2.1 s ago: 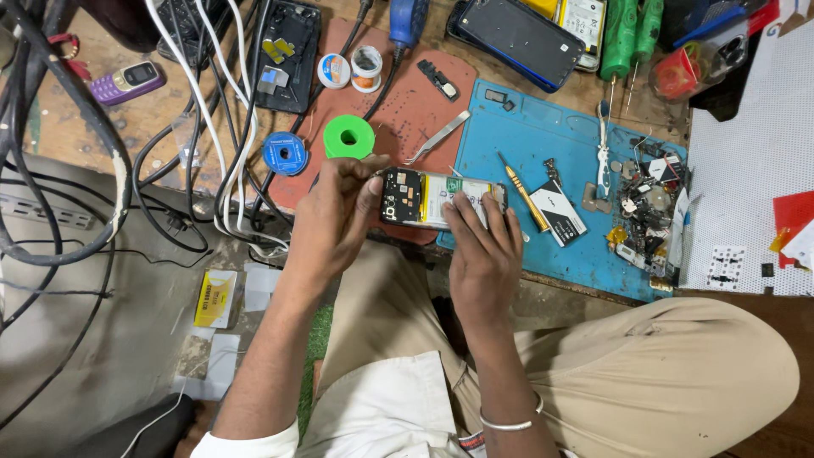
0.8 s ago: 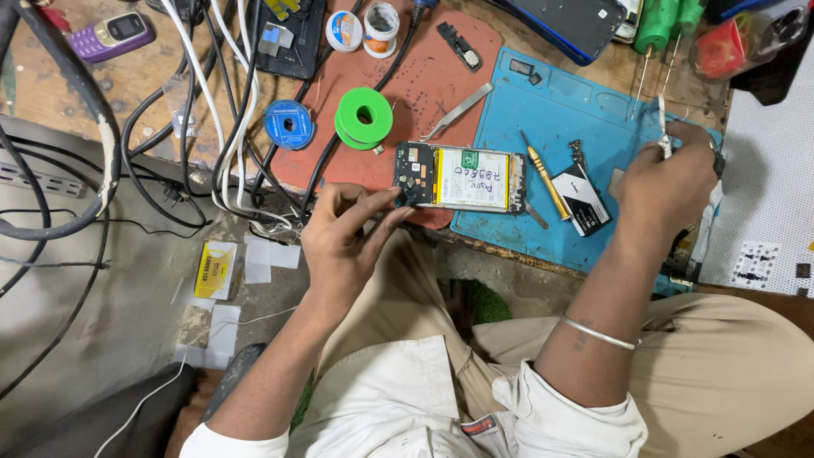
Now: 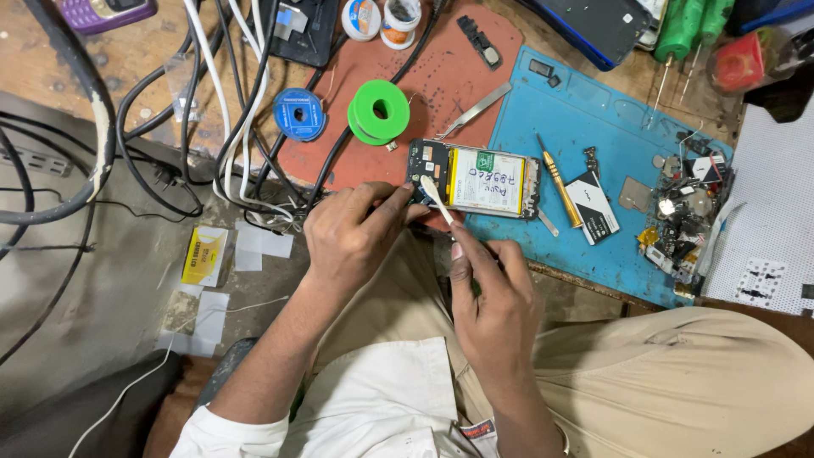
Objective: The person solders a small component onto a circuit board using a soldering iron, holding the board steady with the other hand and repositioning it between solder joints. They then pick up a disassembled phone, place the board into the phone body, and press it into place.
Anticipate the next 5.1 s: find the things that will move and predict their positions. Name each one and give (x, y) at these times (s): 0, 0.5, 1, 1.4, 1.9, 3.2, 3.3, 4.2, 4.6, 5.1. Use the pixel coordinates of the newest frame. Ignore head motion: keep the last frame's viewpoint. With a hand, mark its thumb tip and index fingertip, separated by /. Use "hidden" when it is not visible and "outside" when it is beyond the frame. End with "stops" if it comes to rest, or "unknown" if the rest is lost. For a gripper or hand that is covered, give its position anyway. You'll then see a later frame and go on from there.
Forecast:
small blue circuit board: (421, 192) (423, 193) (424, 190) (423, 193) (424, 191) (437, 216) (444, 225) (449, 248) (461, 246) (457, 239)
white toothbrush: (452, 224) (450, 211) (460, 207) (451, 219) (454, 215) (661, 158) stops
left hand: (421, 209)/(404, 189) (422, 208)/(405, 188) (419, 208)/(402, 188) (419, 208)/(402, 188) (419, 207)/(403, 188) (424, 238)/(416, 206) (426, 250)/(418, 217) (444, 269)/(444, 239) (438, 262)/(446, 237) (439, 259)/(444, 222)
right hand: (455, 257)/(455, 225) (454, 232)/(454, 204) (462, 233)/(462, 205) (457, 238)/(458, 210) (459, 230)/(460, 206) (556, 202)/(569, 181) (489, 232)/(491, 203) (466, 230)/(512, 203) (557, 229)/(524, 190) (483, 253)/(489, 230)

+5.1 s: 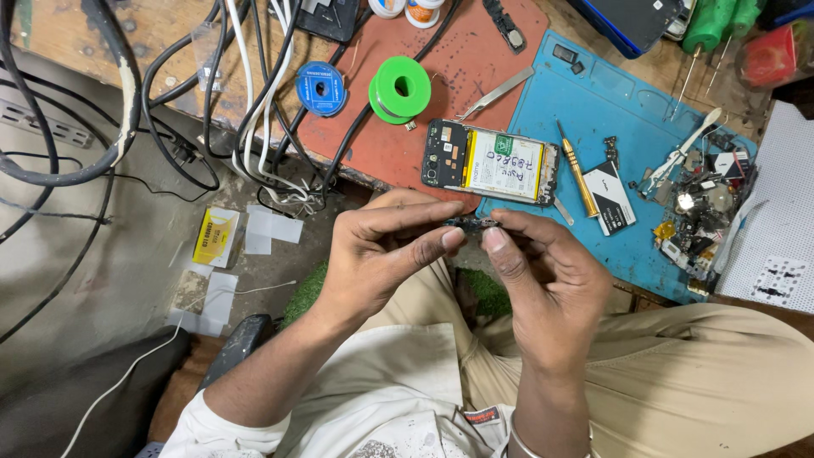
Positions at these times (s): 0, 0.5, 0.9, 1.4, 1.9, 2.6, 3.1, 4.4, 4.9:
small blue circuit board: (471, 224) (468, 240) (465, 243) (509, 231) (568, 205) (550, 216) (505, 214) (519, 223) (512, 242)
opened smartphone with exposed battery: (491, 163) (491, 163) (491, 163) (491, 163) (489, 165) (454, 213) (449, 250) (458, 251) (462, 261)
left hand: (451, 243)/(459, 206) (446, 262)/(451, 220) (440, 264)/(443, 222) (455, 257)/(445, 181) (469, 199)/(479, 125) (446, 238)/(426, 197) (435, 272)/(420, 237) (440, 284)/(419, 247) (442, 289)/(424, 256)
right hand: (496, 240)/(503, 217) (486, 258)/(501, 248) (488, 260)/(525, 232) (519, 247)/(539, 243) (577, 226)/(599, 218) (560, 219)/(577, 199) (520, 217)/(532, 200) (519, 236)/(546, 198) (516, 254)/(524, 228)

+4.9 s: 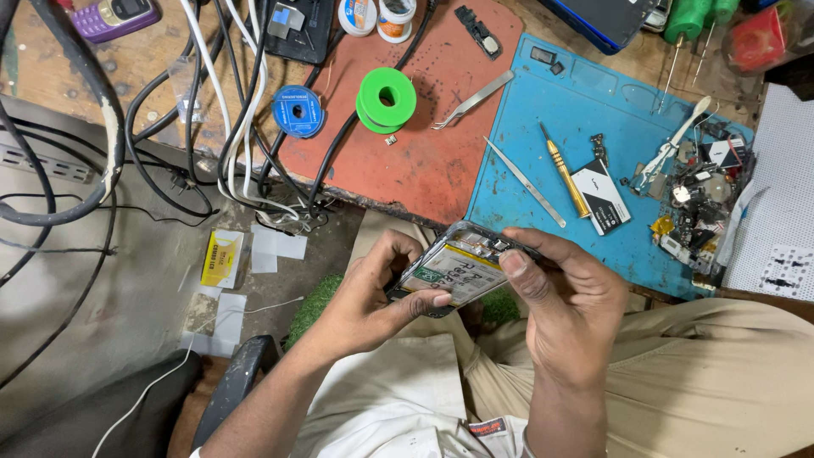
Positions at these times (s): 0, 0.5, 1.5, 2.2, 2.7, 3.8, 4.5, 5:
small blue circuit board: (506, 247) (508, 237) (506, 240) (497, 222) (499, 222) (472, 235) (474, 180) (453, 195)
opened smartphone with exposed battery: (457, 270) (456, 264) (457, 266) (450, 263) (449, 264) (437, 292) (404, 258) (410, 260)
left hand: (441, 299)/(420, 267) (438, 299)/(418, 261) (441, 302)/(420, 265) (439, 299)/(417, 263) (441, 298)/(417, 262) (432, 243)/(451, 258) (403, 211)/(405, 215) (412, 218)/(412, 213)
right hand: (511, 259)/(518, 232) (517, 256)/(528, 225) (529, 261)/(538, 232) (510, 244)/(525, 219) (519, 235)/(526, 215) (494, 234)/(493, 220) (489, 185)/(499, 168) (487, 178)/(493, 163)

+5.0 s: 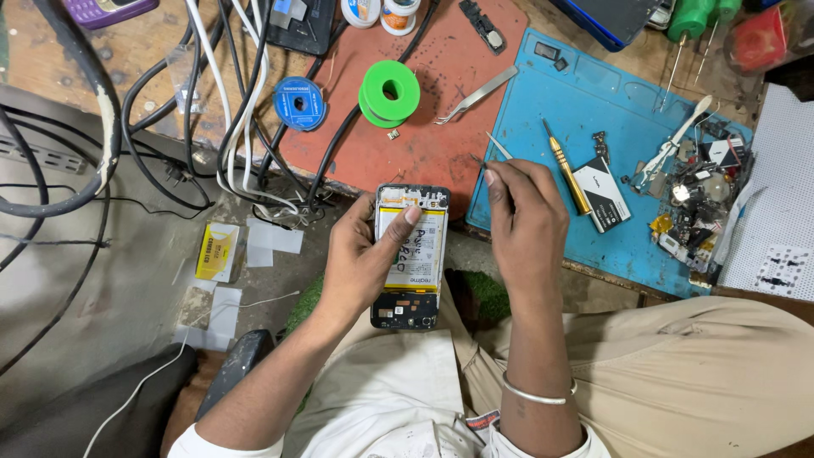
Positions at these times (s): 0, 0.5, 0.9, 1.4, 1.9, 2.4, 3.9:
small blue circuit board: (453, 190) (428, 208) (431, 210) (429, 210) (425, 209) (420, 208) (439, 227)
opened smartphone with exposed battery: (410, 256) (412, 262) (412, 265) (411, 264) (407, 266) (402, 266) (410, 275)
left hand: (412, 213)/(411, 208) (419, 226)/(383, 170) (420, 230)/(390, 175) (420, 232)/(394, 181) (416, 234)/(392, 182) (414, 233)/(393, 183) (421, 246)/(405, 198)
right hand: (488, 174)/(494, 159) (444, 228)/(450, 210) (438, 230)/(438, 214) (438, 232)/(439, 214) (434, 231)/(437, 215) (432, 231)/(434, 210) (457, 243)/(467, 201)

